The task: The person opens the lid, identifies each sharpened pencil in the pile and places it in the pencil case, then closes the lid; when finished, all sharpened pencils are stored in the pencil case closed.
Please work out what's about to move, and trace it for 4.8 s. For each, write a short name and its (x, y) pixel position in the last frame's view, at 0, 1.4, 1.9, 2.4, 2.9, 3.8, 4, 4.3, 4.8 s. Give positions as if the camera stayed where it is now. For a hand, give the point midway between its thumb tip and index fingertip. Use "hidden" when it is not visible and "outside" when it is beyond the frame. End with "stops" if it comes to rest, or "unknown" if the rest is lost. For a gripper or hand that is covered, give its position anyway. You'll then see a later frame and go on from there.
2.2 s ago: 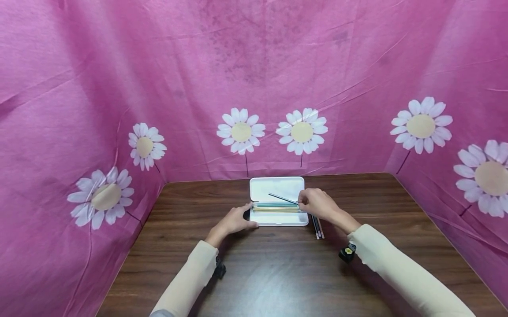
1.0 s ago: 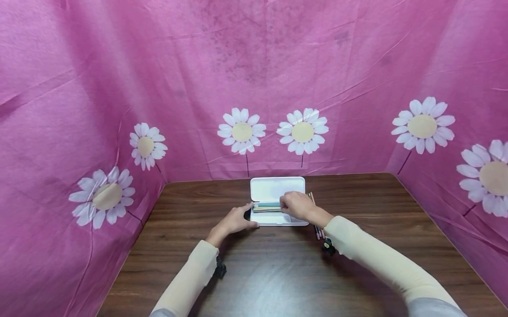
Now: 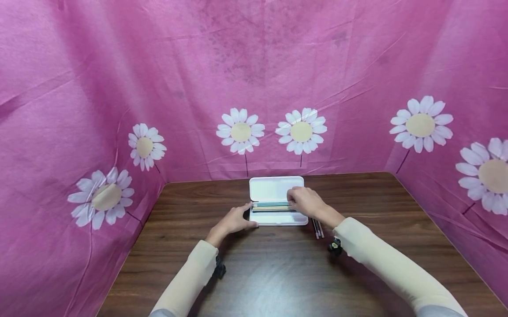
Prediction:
yellow pencil: (319, 224) (323, 214) (323, 213) (314, 203) (290, 202) (274, 209) stops
right hand: (297, 204) (332, 217) (332, 216) (325, 209) (306, 207) (285, 213) (286, 213) (287, 213) (296, 205)

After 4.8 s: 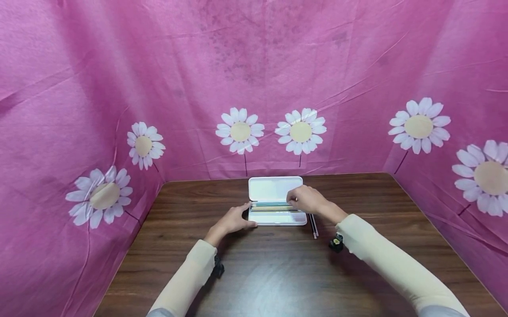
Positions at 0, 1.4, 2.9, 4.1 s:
teal pencil: (314, 220) (319, 215) (297, 199) (275, 206)
right hand: (295, 205) (328, 220) (307, 203) (287, 206)

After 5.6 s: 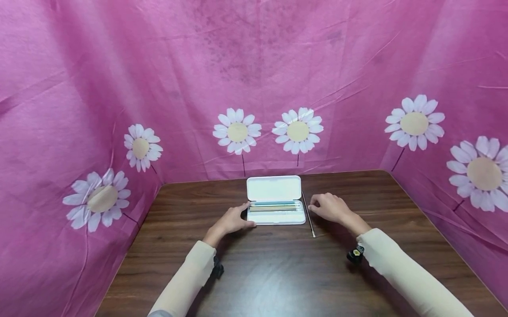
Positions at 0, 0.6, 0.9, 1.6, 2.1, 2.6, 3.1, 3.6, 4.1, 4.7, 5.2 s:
dark gray pencil: (308, 216) (314, 216) (314, 217) (315, 205) (310, 191) (286, 192) (273, 204) stops
right hand: (316, 208) (320, 218) (321, 219) (324, 209) (322, 196) (303, 196) (288, 204) (285, 209) (284, 211) (287, 200) (287, 181)

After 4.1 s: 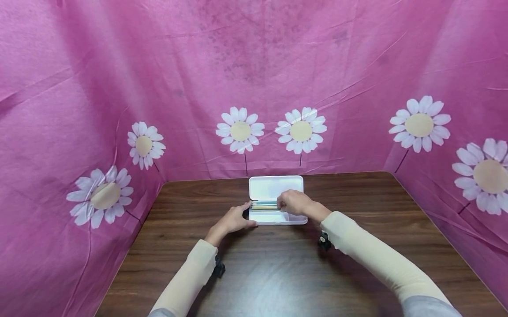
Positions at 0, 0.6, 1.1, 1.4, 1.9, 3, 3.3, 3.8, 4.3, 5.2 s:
white hinged pencil case: (277, 201) (277, 201) (277, 201) (277, 201) (278, 201) (277, 209) stops
right hand: (287, 211) (289, 200) (289, 181) (285, 176) (282, 178) (280, 198) (280, 206) (279, 211) (274, 220) unknown

